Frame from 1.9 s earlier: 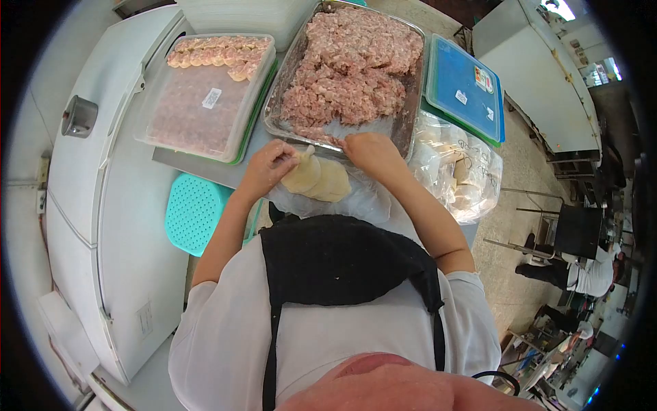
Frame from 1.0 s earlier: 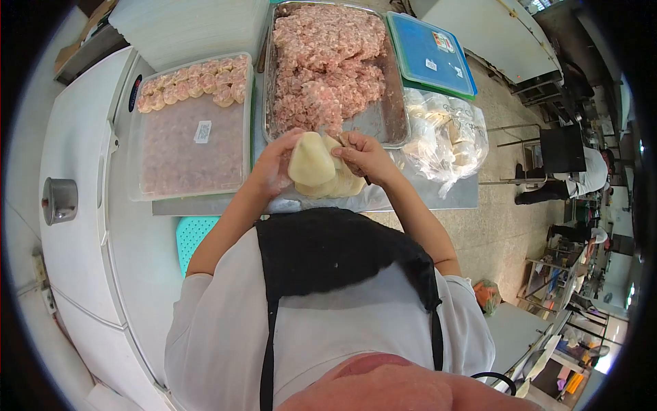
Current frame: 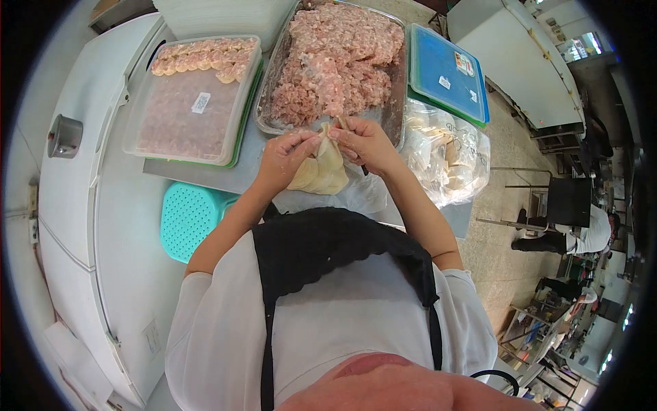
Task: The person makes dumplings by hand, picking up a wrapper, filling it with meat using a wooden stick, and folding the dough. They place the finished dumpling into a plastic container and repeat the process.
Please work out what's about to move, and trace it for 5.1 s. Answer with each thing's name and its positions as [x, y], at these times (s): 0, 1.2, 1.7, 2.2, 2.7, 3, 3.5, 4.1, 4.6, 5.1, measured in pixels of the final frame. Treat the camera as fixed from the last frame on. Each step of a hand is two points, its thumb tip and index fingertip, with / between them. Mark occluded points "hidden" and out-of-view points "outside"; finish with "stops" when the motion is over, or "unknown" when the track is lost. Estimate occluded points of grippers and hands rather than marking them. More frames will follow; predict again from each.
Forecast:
wooden filling stick: [344, 126] [332, 107] [365, 103] [372, 118] [383, 106] [336, 119] [281, 91] [350, 120] [369, 135] [385, 80]
dumpling wrapper: [326, 151] [290, 95] [306, 87] [334, 115] [315, 103] [304, 107] [240, 89] [206, 75] [202, 74] [213, 74]
left hand: [318, 138]/[316, 142] [259, 66]/[298, 67] [278, 61]/[305, 62] [350, 124]/[357, 96] [332, 115]/[318, 68] [318, 125]/[322, 92] [246, 106]/[250, 63] [206, 82]/[199, 59] [209, 77]/[203, 47] [276, 88]/[284, 75]
right hand: [331, 129]/[332, 135] [354, 131]/[358, 123] [393, 122]/[391, 112] [400, 127]/[389, 116] [401, 113]/[399, 108] [366, 135]/[362, 124] [303, 112]/[311, 93] [356, 149]/[360, 138] [381, 154]/[385, 145] [405, 87]/[411, 91]

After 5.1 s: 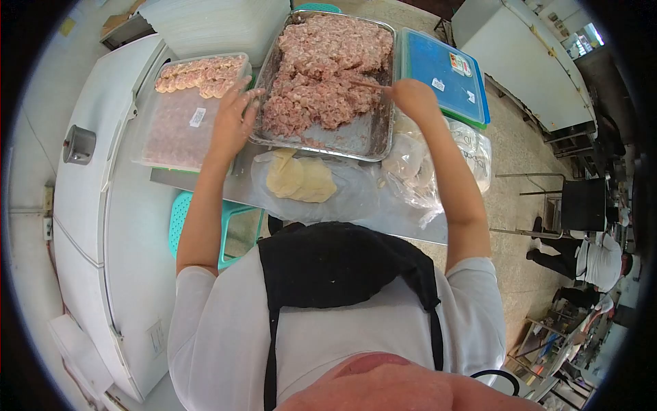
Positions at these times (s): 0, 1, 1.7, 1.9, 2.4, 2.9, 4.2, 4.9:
wooden filling stick: [368, 85] [302, 97] [342, 81] [337, 81] [324, 83] [311, 85] [334, 131] [353, 92]
left hand: [254, 101]/[261, 88] [258, 92]/[257, 77] [257, 92]/[252, 79] [256, 93]/[251, 77] [261, 94]/[253, 79] [256, 91]/[249, 75] [266, 93]/[253, 75] [267, 93]/[253, 75]
right hand: [388, 90]/[396, 94] [315, 106]/[319, 105] [353, 83]/[362, 88] [310, 117]/[323, 114] [300, 106]/[307, 104] [325, 83]/[332, 84] [349, 131]/[355, 134] [378, 94]/[379, 95]

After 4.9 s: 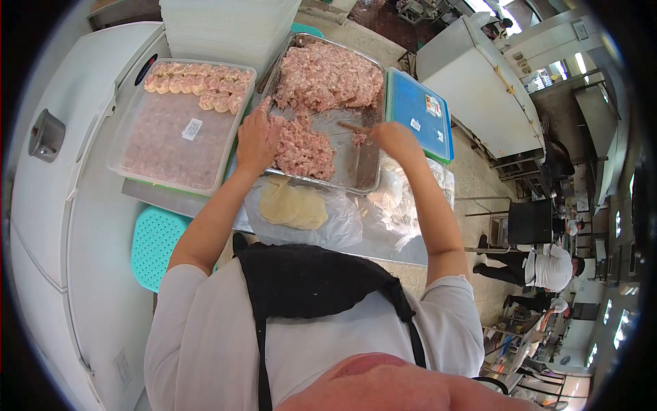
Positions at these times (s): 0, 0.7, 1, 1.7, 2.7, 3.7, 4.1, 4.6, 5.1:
wooden filling stick: [354, 128] [311, 137] [328, 136] [362, 134] [344, 77] [325, 48] [309, 68] [313, 122] hidden
right hand: [377, 135]/[377, 135] [324, 136]/[325, 138] [340, 154]/[343, 156] [374, 148]/[373, 149] [356, 75]/[361, 77] [345, 46]/[353, 47] [314, 61]/[321, 63] [329, 120]/[339, 120] [310, 99]/[314, 100]

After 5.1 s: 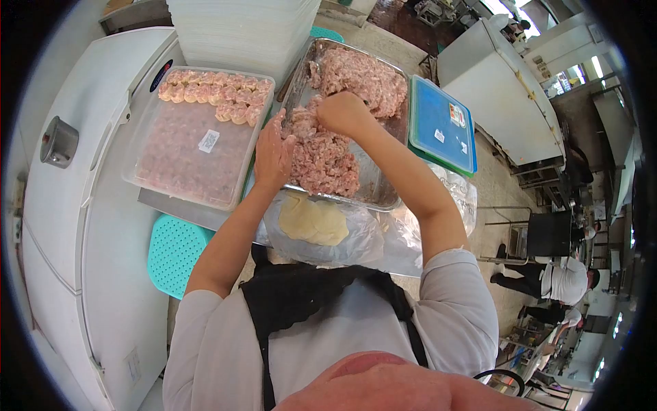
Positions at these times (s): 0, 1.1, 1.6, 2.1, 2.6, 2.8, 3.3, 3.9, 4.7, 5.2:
wooden filling stick: hidden [353, 145] [403, 97] [384, 91] [358, 147] [381, 136] [349, 110] [385, 119] [413, 91] [372, 143]
right hand: [332, 111]/[336, 112] [373, 146]/[384, 148] [423, 99]/[431, 102] [386, 93]/[394, 95] [373, 155]/[376, 155] [404, 137]/[413, 140] [354, 107]/[363, 112] [404, 118]/[411, 119] [429, 92]/[432, 94] [392, 143]/[392, 144]

